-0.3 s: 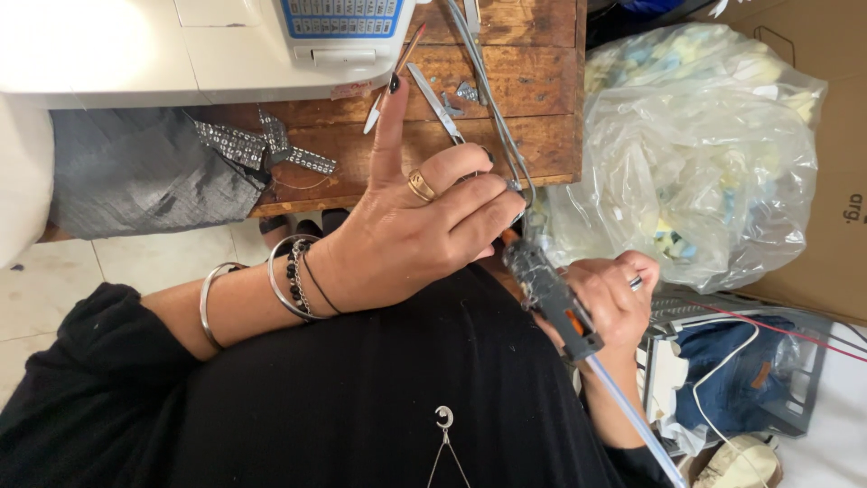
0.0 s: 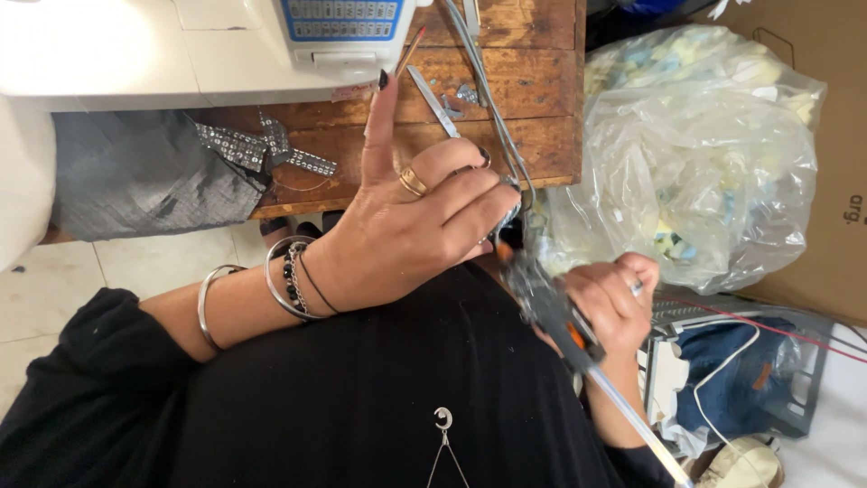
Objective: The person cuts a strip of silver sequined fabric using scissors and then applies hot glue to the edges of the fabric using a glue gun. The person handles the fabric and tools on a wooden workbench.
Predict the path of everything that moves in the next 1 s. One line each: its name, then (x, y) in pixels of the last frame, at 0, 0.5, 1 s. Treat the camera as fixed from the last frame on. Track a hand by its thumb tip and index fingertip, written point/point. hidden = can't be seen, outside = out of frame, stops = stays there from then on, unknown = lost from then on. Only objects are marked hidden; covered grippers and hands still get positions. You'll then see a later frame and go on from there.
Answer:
black hot glue gun: (549, 304) (544, 95) (515, 96)
silver sequined fabric piece: (505, 210) (453, 208) (449, 187)
left hand: (498, 210)/(501, 189) (451, 252)/(439, 157) (433, 200)/(441, 134)
right hand: (538, 308)/(559, 283) (558, 136)/(567, 85) (460, 213)/(482, 151)

